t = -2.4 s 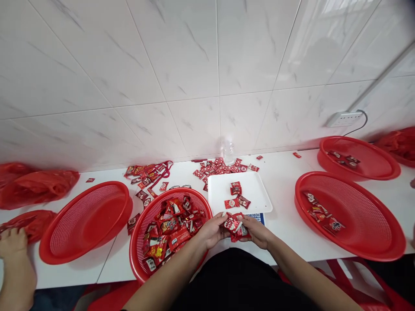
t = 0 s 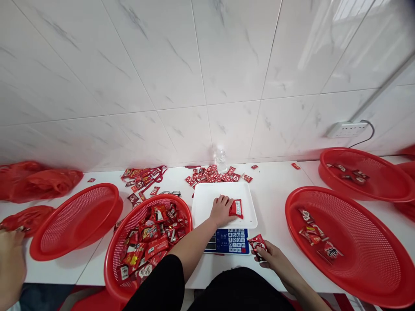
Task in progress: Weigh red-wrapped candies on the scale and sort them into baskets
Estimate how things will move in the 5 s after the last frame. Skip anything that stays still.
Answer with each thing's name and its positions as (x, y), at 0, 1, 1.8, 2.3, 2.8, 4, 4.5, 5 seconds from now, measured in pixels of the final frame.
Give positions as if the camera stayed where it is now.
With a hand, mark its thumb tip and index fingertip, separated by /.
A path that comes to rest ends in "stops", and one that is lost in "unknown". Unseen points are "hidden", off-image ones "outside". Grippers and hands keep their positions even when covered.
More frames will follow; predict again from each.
first handful of red candies: (228, 206) (208, 193) (76, 220) (86, 226) stops
long red candy packet: (236, 207) (208, 191) hidden hidden hidden hidden hidden hidden
small red and white candy packet: (257, 244) (251, 242) (216, 244) (224, 201) stops
second handful of red candies: hidden hidden hidden hidden (178, 230) (194, 216) (205, 210) (209, 210)
left hand: (239, 218)/(235, 200) (213, 195)/(210, 195) (63, 216)/(73, 213) (155, 222)/(158, 217) (185, 239)/(184, 222) (196, 214)/(195, 207) (202, 201)/(200, 199) (198, 198)/(199, 196)
right hand: (257, 244)/(252, 245) (249, 243)/(245, 243) (208, 245)/(211, 242) (211, 230)/(226, 214) (218, 239)/(226, 224) (216, 238)/(220, 228) (220, 240)/(222, 230) (220, 238)/(222, 229)

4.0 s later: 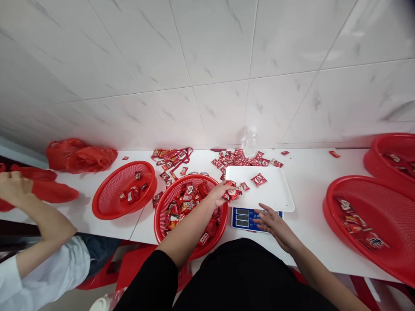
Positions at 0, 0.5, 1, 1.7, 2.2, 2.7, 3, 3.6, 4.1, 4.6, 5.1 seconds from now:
second handful of red candies: (233, 191) (243, 187) (248, 187) (248, 187) (253, 186) (249, 186) (255, 184) (253, 189) stops
left hand: (235, 189)/(232, 183) (240, 178)/(237, 176) (237, 175)/(236, 173) (219, 201)/(218, 200) (220, 205)/(219, 203) (218, 208)/(218, 207) (220, 207)/(220, 206) (220, 211)/(217, 199) (210, 203)/(211, 194) (218, 218)/(222, 209) (216, 207)/(208, 196)
right hand: (262, 212)/(259, 204) (266, 213)/(263, 206) (263, 212)/(261, 205) (257, 196)/(253, 188) (247, 200)/(244, 192) (248, 188)/(249, 179) (237, 194)/(235, 184) (262, 221)/(261, 209) (260, 224)/(258, 211) (258, 226)/(257, 213) (257, 227)/(255, 214)

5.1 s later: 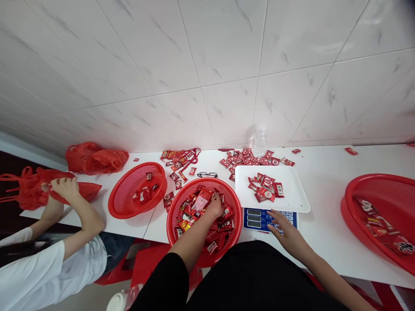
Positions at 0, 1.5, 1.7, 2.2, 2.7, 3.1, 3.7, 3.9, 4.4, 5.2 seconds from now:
second handful of red candies: (265, 187) (265, 187) (265, 187) (265, 187) (265, 187) (265, 187) (265, 187) (265, 187) (265, 185) (282, 178)
large red and white snack packet: hidden (225, 205) (228, 208) (270, 222) (272, 228) (246, 226) (222, 234) stops
left hand: (226, 206)/(218, 194) (224, 202)/(223, 201) (229, 206)/(228, 205) (266, 215)/(265, 199) (275, 226)/(276, 199) (246, 219)/(248, 212) (221, 207)/(219, 209) (216, 200)/(214, 195) (218, 201)/(219, 197) (227, 204)/(229, 199)
right hand: (270, 226)/(267, 213) (266, 229)/(262, 215) (266, 229)/(262, 216) (275, 234)/(261, 243) (282, 220)/(266, 238) (250, 221)/(249, 234) (260, 224)/(253, 226) (260, 223)/(254, 225) (262, 198)/(266, 184) (278, 175)/(278, 175)

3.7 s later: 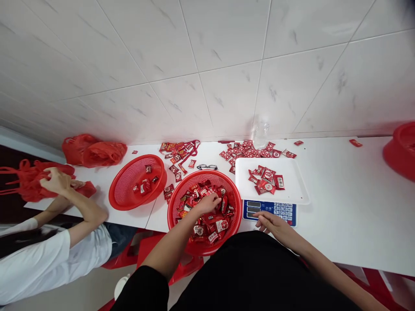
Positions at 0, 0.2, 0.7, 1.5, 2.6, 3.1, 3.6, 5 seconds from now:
second handful of red candies: (266, 180) (266, 180) (266, 178) (283, 170) (367, 200) stops
left hand: (220, 199)/(218, 201) (215, 193)/(213, 188) (217, 193)/(218, 190) (226, 197)/(228, 192) (219, 211)/(220, 205) (210, 196)/(207, 189) (220, 192)/(216, 189) (223, 196)/(221, 187)
right hand: (259, 216)/(253, 218) (260, 216)/(253, 217) (261, 190)/(266, 176) (279, 168)/(278, 167) (251, 181)/(249, 178) (312, 178)/(313, 177) unknown

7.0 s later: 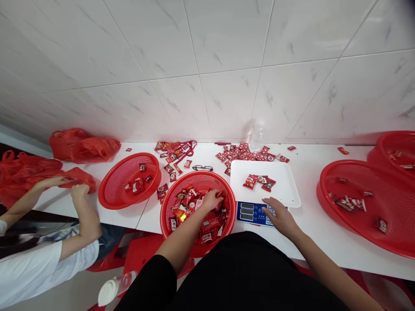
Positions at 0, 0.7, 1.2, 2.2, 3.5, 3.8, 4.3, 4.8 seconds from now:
large plain red packet: hidden (202, 186) (255, 194) (261, 194) (257, 188) stops
small red candy packet: hidden hidden hidden hidden (288, 184) (297, 180) (302, 183) hidden
left hand: (223, 198)/(222, 196) (203, 187)/(208, 183) (250, 203)/(252, 193) (216, 190)/(215, 189) (235, 201)/(227, 182) (231, 202)/(226, 188) (228, 201)/(225, 188) (227, 203)/(224, 192)
right hand: (264, 209)/(262, 201) (262, 212)/(258, 204) (263, 202)/(261, 192) (264, 211)/(260, 204) (263, 191)/(264, 182) (270, 188)/(275, 180) (299, 183)/(299, 179) (297, 197)/(292, 192)

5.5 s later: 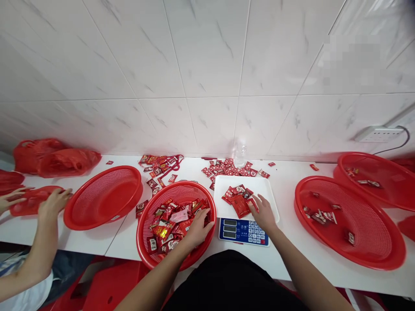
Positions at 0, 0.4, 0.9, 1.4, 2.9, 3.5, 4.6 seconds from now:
third handful of red candies: (238, 194) (235, 193) (236, 190) (240, 187) (223, 211) (122, 202) (107, 205)
large plain red packet: (241, 206) (239, 203) (242, 204) (253, 190) (223, 211) (125, 202) hidden
left hand: (212, 222)/(210, 209) (210, 222)/(209, 210) (231, 200)/(229, 185) (235, 195)/(234, 185) unknown
right hand: (250, 204)/(252, 196) (228, 207)/(229, 195) (245, 208)/(243, 198) (254, 191)/(254, 185) (230, 203)/(230, 202) (238, 226)/(238, 219) (244, 232)/(242, 227)

